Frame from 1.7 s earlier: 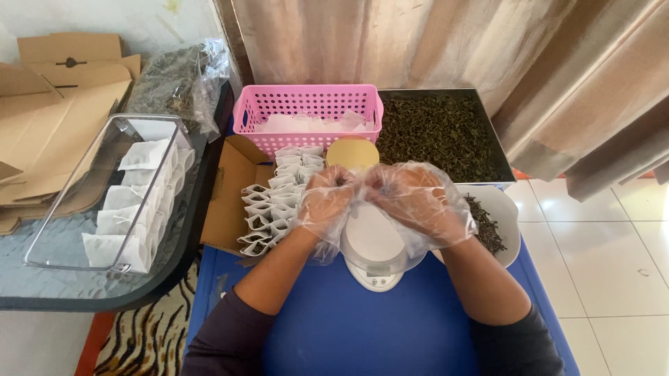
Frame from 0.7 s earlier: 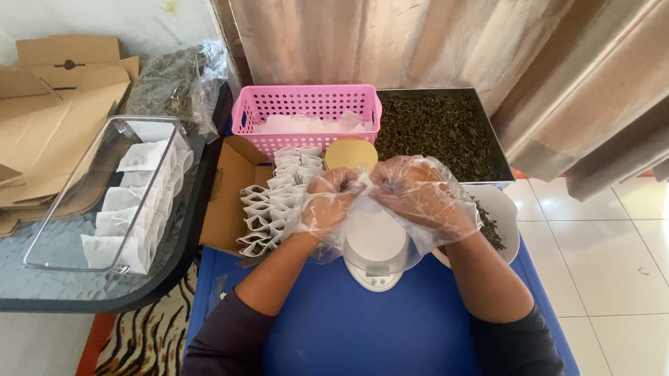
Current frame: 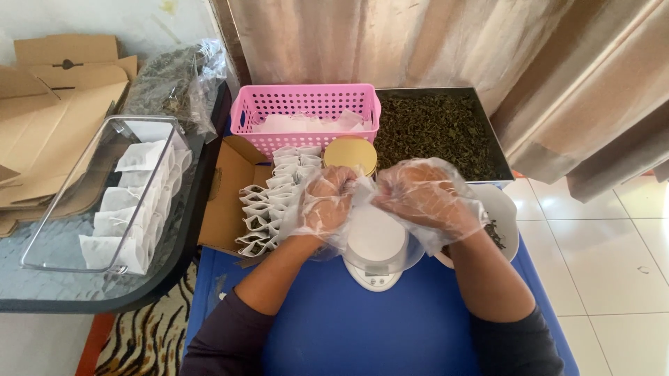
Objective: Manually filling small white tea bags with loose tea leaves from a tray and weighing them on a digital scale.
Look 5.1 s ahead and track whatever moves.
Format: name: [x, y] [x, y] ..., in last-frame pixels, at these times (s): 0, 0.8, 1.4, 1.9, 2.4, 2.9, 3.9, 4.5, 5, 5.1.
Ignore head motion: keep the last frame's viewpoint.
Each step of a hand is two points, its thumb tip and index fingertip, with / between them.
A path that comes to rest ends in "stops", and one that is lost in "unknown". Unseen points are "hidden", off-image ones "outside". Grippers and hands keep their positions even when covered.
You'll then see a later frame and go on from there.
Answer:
small white tea bag: [364, 191] [367, 188] [367, 186] [371, 188] [372, 192] [374, 193] [368, 185] [375, 191] [376, 196] [376, 196]
left hand: [351, 187]/[355, 184] [350, 186]/[355, 183] [348, 184]/[353, 180] [353, 186]/[359, 182] [355, 189]/[363, 183] [360, 186]/[366, 188] [364, 194]/[365, 174] [362, 192]/[364, 192] [368, 201]/[371, 192] [364, 197]/[367, 191]
right hand: [378, 188]/[389, 199] [390, 177]/[389, 162] [400, 167]/[392, 172] [391, 182]/[388, 178] [383, 185]/[381, 188] [382, 202]/[386, 206] [387, 188]/[374, 187] [390, 199]/[384, 202] [390, 196]/[402, 189] [391, 191]/[399, 187]

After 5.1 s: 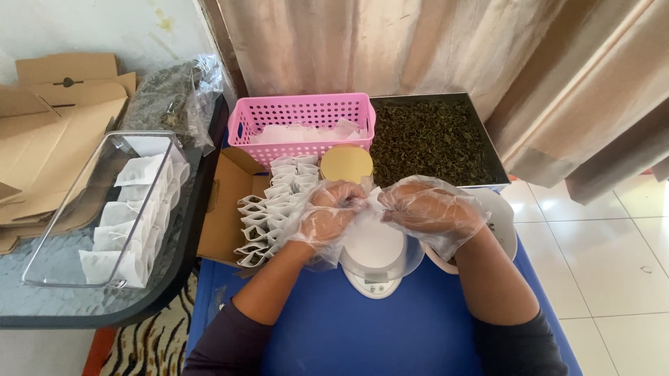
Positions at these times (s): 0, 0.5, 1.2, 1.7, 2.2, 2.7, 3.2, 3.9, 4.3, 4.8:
left hand: [361, 205]/[365, 199] [357, 207]/[361, 208] [368, 216]/[371, 216] [369, 220]/[372, 220] [366, 221]/[368, 221] [364, 218]/[368, 218] [368, 215]/[372, 214] [368, 213]/[375, 211] [366, 218]/[374, 212] [353, 208]/[359, 204]
right hand: [387, 199]/[395, 194] [439, 167]/[429, 169] [423, 150]/[417, 138] [402, 172]/[405, 164] [424, 157]/[422, 155] [432, 144]/[432, 141] [418, 180]/[410, 180] [398, 194]/[391, 197] [393, 200]/[386, 195] [366, 202]/[360, 202]

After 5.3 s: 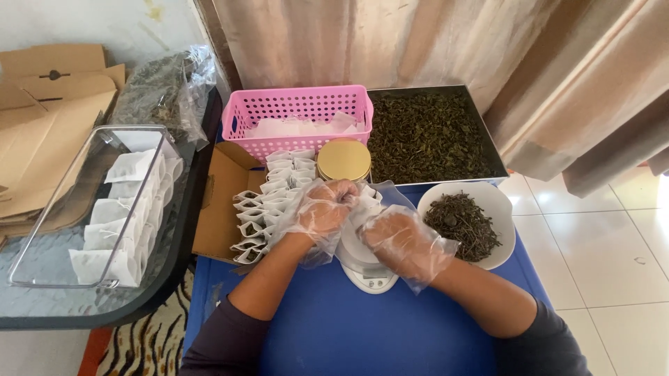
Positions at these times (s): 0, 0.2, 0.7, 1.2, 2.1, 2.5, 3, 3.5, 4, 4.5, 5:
small white tea bag: [367, 202] [367, 201] [370, 204] [371, 206] [370, 209] [372, 208] [375, 210] stops
left hand: [352, 202]/[358, 200] [355, 204]/[362, 202] [362, 210]/[369, 203] [361, 207]/[369, 204] [362, 207]/[368, 205] [362, 207]/[367, 206] [363, 208]/[367, 207] [364, 211]/[367, 210] [364, 208]/[370, 208] stops
right hand: [355, 212]/[349, 213] [385, 211]/[378, 213] [389, 193]/[381, 197] [387, 194]/[380, 197] [388, 211]/[391, 210] [436, 155]/[432, 155] [429, 136]/[427, 135] [423, 135]/[428, 132] [416, 176]/[409, 176] [400, 184]/[383, 183] [425, 136]/[425, 132]

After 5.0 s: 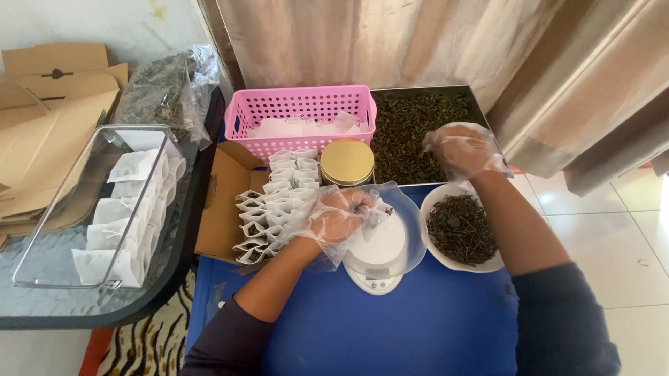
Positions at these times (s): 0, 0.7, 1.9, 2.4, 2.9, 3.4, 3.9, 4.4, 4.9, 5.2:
right hand: [428, 138]/[428, 134] [422, 145]/[420, 145] [387, 218]/[385, 223] [466, 137]/[463, 142] [424, 139]/[430, 120] [417, 125]/[433, 134] [416, 165]/[411, 142] [398, 160]/[396, 142] [412, 153]/[411, 141] [407, 151]/[408, 145]

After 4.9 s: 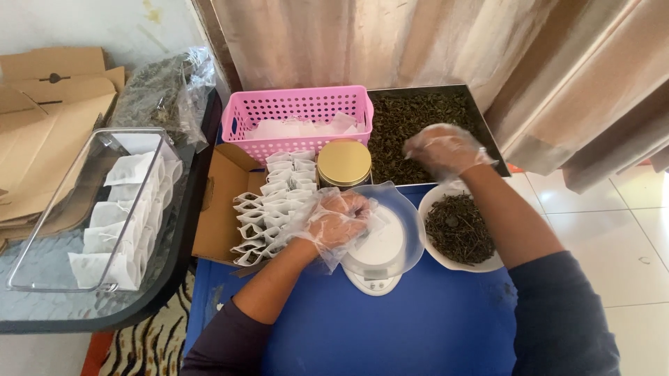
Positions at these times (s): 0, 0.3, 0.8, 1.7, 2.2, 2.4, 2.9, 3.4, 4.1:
right hand: [409, 153]/[408, 140] [404, 150]/[405, 144] [452, 178]/[452, 178] [432, 150]/[433, 147] [454, 223]/[452, 210] [476, 193]/[475, 187] [442, 136]/[442, 136] [424, 137]/[428, 139] [426, 145]/[421, 137]

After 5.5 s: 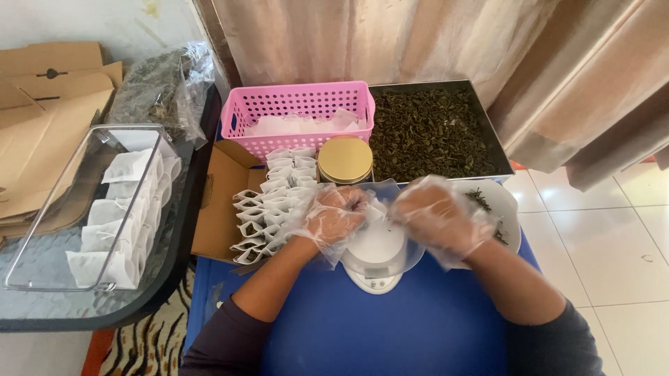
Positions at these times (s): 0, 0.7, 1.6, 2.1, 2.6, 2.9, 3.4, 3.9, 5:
right hand: [389, 193]/[387, 204] [392, 192]/[391, 196] [384, 192]/[381, 200] [431, 166]/[433, 164] [432, 134]/[435, 137] [429, 139]/[439, 139] [438, 124]/[438, 121] [403, 172]/[395, 176] [350, 232]/[354, 231]

